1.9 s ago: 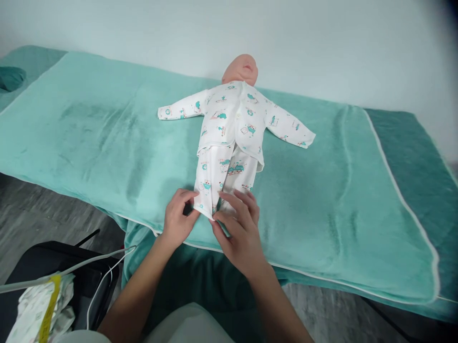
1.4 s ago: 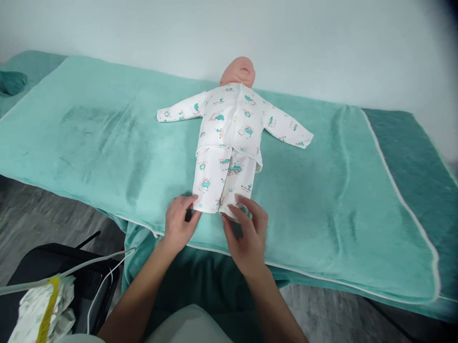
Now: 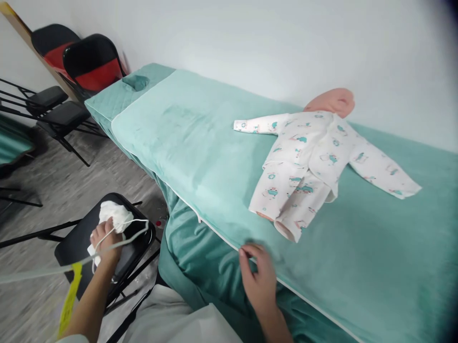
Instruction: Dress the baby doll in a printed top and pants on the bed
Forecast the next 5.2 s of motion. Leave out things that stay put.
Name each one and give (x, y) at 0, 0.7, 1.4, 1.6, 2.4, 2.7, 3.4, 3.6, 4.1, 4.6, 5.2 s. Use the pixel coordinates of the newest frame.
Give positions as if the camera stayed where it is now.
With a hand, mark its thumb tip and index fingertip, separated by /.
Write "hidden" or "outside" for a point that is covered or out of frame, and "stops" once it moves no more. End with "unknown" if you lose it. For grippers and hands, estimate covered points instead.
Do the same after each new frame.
printed baby top: (315, 145) (315, 145) (315, 145) (315, 145) (315, 145) (315, 145) (306, 157) stops
bundle of pale white clothes: (114, 219) (261, 199) outside outside (438, 238) stops
left hand: (121, 230)/(115, 219) (253, 206)/(243, 182) (254, 202)/(250, 188) (256, 201)/(253, 193) (253, 194)/(257, 194) (306, 128)/(314, 125) (334, 111)/(345, 111) (332, 112)/(344, 112) stops
right hand: (242, 250)/(240, 250) (235, 213)/(259, 185) (451, 233)/outside unknown

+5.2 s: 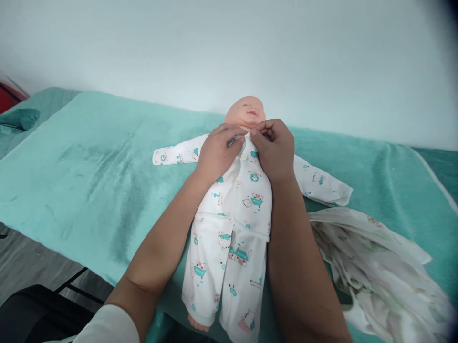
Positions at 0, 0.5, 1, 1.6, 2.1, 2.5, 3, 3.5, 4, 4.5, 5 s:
printed baby top: (238, 182) (238, 182) (239, 183) (236, 187) (236, 186) (237, 187) (238, 185) (239, 188) (238, 191) stops
left hand: (240, 139)/(250, 136) (241, 140)/(253, 140) (241, 145)/(246, 147) (238, 157)/(246, 157) (240, 157)/(244, 156) (246, 159)/(245, 159) (244, 166)/(245, 165) (239, 186)/(233, 185) (238, 185)/(233, 184) (236, 185)/(231, 184) (240, 185)/(228, 183)
right hand: (251, 132)/(255, 132) (254, 129)/(258, 131) (268, 120)/(263, 136) (247, 163)/(248, 156) (245, 157)/(250, 156) (246, 155)/(249, 157) (256, 149)/(259, 156) (254, 153)/(256, 157) (236, 163)/(238, 173) stops

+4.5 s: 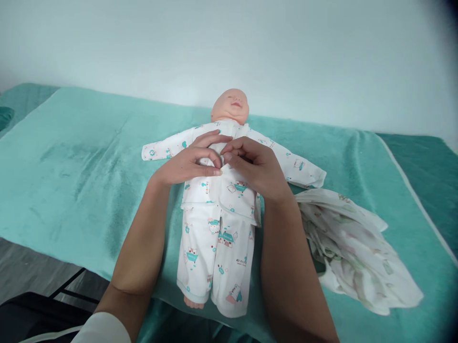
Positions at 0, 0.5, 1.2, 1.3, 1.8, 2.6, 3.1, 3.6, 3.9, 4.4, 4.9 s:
printed baby top: (225, 181) (225, 182) (238, 187) (240, 184) (242, 183) (248, 183) (257, 178) (262, 171) (261, 172) (268, 193) (270, 159)
left hand: (223, 174)/(219, 173) (226, 173)/(216, 173) (220, 156)/(201, 160) (217, 153)/(200, 158) (196, 143)/(194, 142) (169, 146)/(178, 140) (193, 139)/(198, 129) (178, 139)/(189, 128) (179, 141)/(194, 131) (184, 150)/(192, 131) (186, 146)/(190, 130)
right hand: (221, 153)/(225, 159) (222, 154)/(223, 162) (232, 141)/(233, 149) (238, 136)/(238, 145) (245, 133)/(243, 140) (254, 154)/(248, 133) (255, 142)/(254, 134) (271, 144)/(259, 134) (266, 147)/(265, 126) (267, 182)/(258, 151) (201, 141)/(198, 128)

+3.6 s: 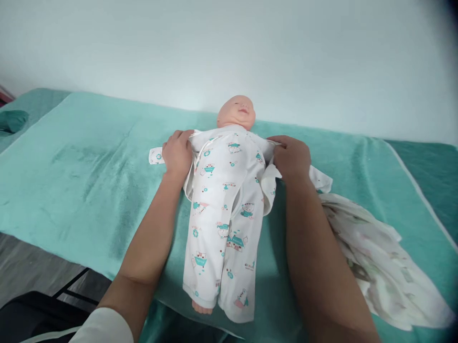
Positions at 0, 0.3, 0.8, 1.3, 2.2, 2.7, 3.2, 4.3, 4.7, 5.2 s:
baby doll: (229, 182) (229, 182) (229, 182) (229, 182) (228, 183) (245, 188) (255, 188) (236, 185) stops
printed baby top: (268, 176) (267, 177) (275, 198) (277, 164) (191, 180) (199, 179) (206, 178) (277, 197) (279, 193) (275, 198)
left hand: (185, 143)/(195, 133) (186, 146)/(201, 136) (190, 155)/(199, 135) (192, 151)/(196, 134) (188, 149)/(190, 136) (180, 148)/(195, 137) (182, 153)/(192, 147) (181, 152)/(185, 142) (195, 148)/(205, 132) (275, 158)/(275, 161)
right hand: (277, 149)/(265, 140) (272, 153)/(271, 132) (273, 187)/(264, 156) (208, 146)/(205, 133) (199, 151)/(200, 150) (212, 147)/(213, 142) (226, 140)/(227, 138) (280, 162)/(274, 145) (291, 160)/(286, 146) (289, 156)/(287, 149)

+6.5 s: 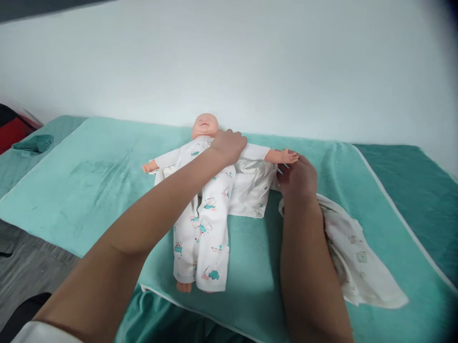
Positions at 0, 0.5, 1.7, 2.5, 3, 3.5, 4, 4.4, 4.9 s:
printed baby pants: (203, 227) (200, 216) (202, 229) (202, 234) (201, 242) (200, 247) (199, 249) (200, 246) (202, 242)
left hand: (231, 150)/(239, 147) (198, 152)/(198, 145) (201, 178)/(192, 179) (193, 206)/(182, 194) (180, 207)/(175, 212) (186, 235)/(180, 222) (180, 238)/(172, 248) (192, 299)/(182, 240) (199, 267)/(189, 228)
right hand: (285, 157)/(284, 153) (230, 158)/(229, 151) (225, 181)/(239, 187) (217, 222)/(231, 209) (230, 219)/(235, 221) (212, 245)/(223, 228) (209, 258)/(225, 265) (204, 286)/(218, 241) (206, 268)/(217, 241)

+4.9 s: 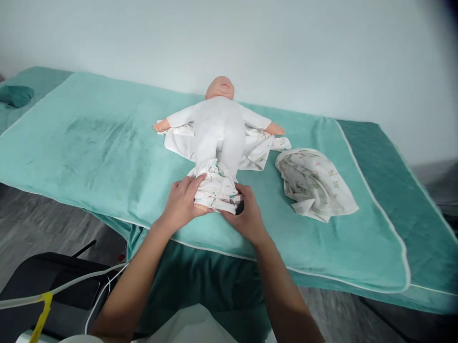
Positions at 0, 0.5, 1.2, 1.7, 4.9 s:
printed baby pants: (215, 188) (221, 221) (190, 247) (179, 259) (174, 178)
left hand: (211, 208)/(205, 176) (202, 240)/(213, 203) (139, 309)/(149, 252) unknown
right hand: (219, 207)/(230, 185) (240, 235)/(235, 216) (191, 317)/(228, 237) unknown

